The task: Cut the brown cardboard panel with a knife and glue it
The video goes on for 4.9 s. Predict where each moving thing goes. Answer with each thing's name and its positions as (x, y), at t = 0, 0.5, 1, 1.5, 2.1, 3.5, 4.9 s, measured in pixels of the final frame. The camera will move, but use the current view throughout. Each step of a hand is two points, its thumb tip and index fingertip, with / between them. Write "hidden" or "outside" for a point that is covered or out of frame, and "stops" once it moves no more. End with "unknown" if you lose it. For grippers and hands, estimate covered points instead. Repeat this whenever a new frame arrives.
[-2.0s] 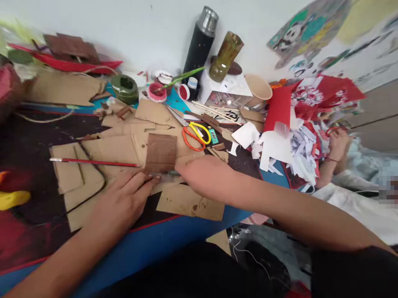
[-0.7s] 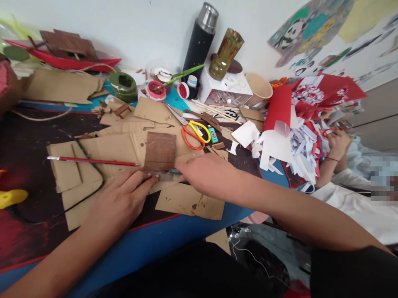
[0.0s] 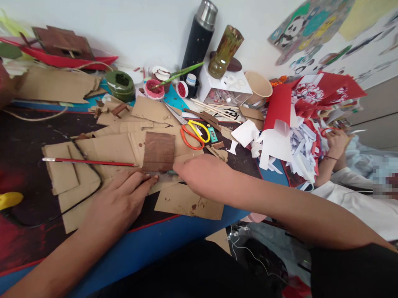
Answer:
right hand: (190, 173)/(183, 176) (185, 171)/(178, 174) (184, 170)/(179, 172) (182, 172)/(177, 173) (183, 174)/(177, 176) (192, 173)/(184, 176) (191, 170)/(186, 176)

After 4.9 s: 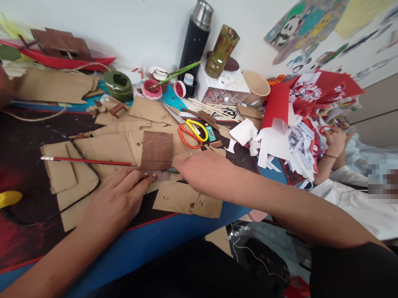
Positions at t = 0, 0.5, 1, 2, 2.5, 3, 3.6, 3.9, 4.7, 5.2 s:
dark green utility knife: (173, 170) (171, 171) (172, 170) (173, 154) (171, 153) (166, 150) (174, 156) (179, 159) (178, 165) (176, 165)
dark brown cardboard panel: (157, 151) (157, 151) (157, 151) (157, 156) (155, 155) (147, 153) (156, 150) stops
left hand: (141, 188)/(156, 176) (140, 189)/(156, 177) (140, 188)/(157, 177) (149, 192)/(159, 187) (149, 189)/(155, 182) (155, 193)/(159, 182) (148, 184)/(153, 170) (155, 191)/(160, 173) stops
right hand: (189, 169)/(184, 174) (190, 171)/(184, 174) (184, 170)/(181, 173) (170, 162)/(175, 157) (166, 160)/(173, 156) (163, 158)/(167, 151) (168, 166)/(174, 163) (177, 166)/(178, 164) (184, 169)/(180, 166) (190, 166)/(184, 168)

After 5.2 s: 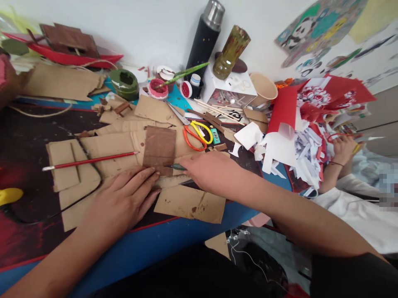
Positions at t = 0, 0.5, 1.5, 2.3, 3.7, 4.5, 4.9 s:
dark green utility knife: (179, 167) (174, 166) (179, 167) (173, 167) (165, 167) (174, 167) (179, 169)
right hand: (193, 169)/(186, 170) (193, 167)/(186, 171) (195, 168)/(187, 170) (190, 165)/(184, 168) (180, 167)/(175, 170) (189, 168)/(183, 170) (185, 172)/(184, 172)

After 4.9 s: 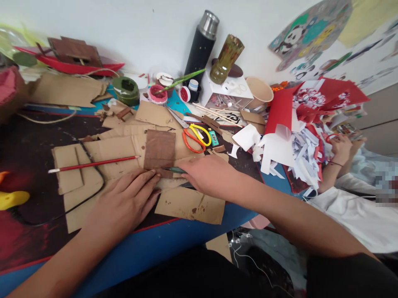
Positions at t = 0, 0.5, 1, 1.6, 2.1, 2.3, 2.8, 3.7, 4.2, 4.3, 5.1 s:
dark green utility knife: (178, 171) (179, 157) (175, 148) (176, 145) (170, 146) (177, 150) (185, 166) (184, 164) (182, 164) stops
dark brown cardboard panel: (160, 153) (159, 154) (149, 153) (145, 161) (145, 175) (143, 174) (140, 171) (143, 166) stops
left hand: (155, 192)/(162, 174) (154, 191)/(158, 175) (154, 197)/(163, 184) (154, 194)/(166, 183) (160, 201)/(176, 187) (153, 196)/(169, 184) (158, 194)/(172, 181) (163, 195)/(171, 176) stops
right hand: (184, 174)/(183, 174) (176, 165)/(177, 166) (171, 154)/(169, 153) (173, 151)/(170, 149) (168, 152)/(165, 151) (175, 156)/(173, 151) (187, 171)/(182, 165) (189, 170)/(187, 166) (184, 170)/(187, 168) stops

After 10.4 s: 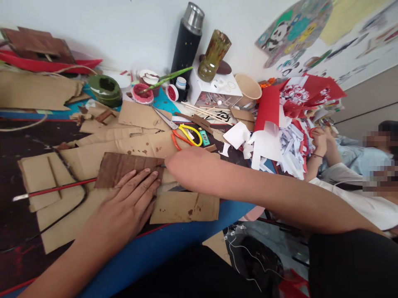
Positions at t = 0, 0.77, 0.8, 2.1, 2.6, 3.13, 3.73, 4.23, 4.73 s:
dark green utility knife: hidden (167, 166) (167, 166) (166, 166) (166, 166) (169, 164) (173, 162) (163, 145) (170, 143)
left hand: (152, 200)/(162, 179) (153, 199)/(163, 179) (152, 199)/(163, 179) (153, 199)/(163, 178) (152, 199)/(164, 179) (153, 200)/(164, 179) (153, 198)/(163, 179) (151, 198)/(159, 179) (137, 191)/(145, 167)
right hand: (180, 171)/(175, 174) (183, 169)/(178, 171) (183, 168)/(178, 171) (183, 170)/(178, 171) (183, 169)/(177, 170) (178, 168)/(174, 174) (181, 167)/(178, 165) (166, 151)/(166, 140) (148, 157)/(151, 158)

